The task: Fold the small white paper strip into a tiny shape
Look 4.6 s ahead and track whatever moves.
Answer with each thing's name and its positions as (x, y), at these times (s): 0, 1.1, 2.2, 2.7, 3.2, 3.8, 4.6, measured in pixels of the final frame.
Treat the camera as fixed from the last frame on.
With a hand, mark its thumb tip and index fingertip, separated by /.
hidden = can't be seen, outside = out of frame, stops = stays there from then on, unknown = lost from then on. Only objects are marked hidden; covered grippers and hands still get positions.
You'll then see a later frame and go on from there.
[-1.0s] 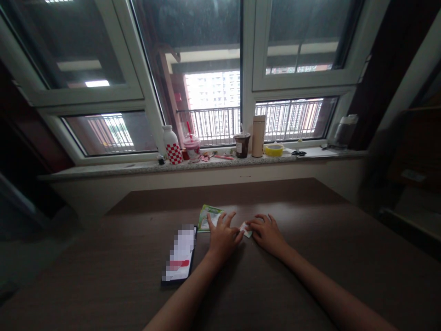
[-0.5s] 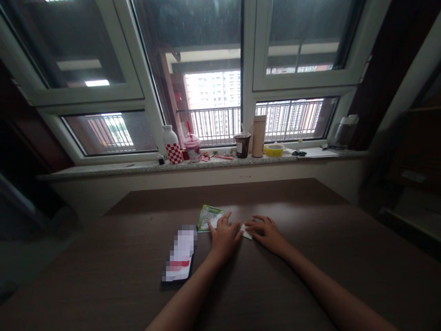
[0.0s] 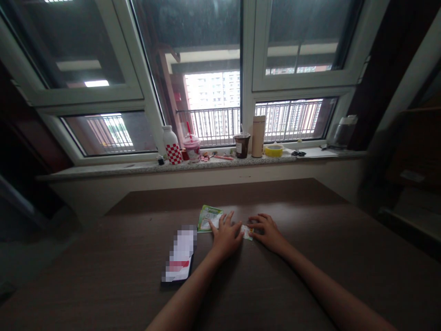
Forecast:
left hand: (243, 233)/(243, 225) (236, 223)/(237, 224) (243, 231)/(243, 223) (244, 230)/(244, 224) (247, 233)/(246, 223) stops
right hand: (250, 234)/(246, 228) (254, 222)/(255, 225) (252, 229)/(248, 226) stops

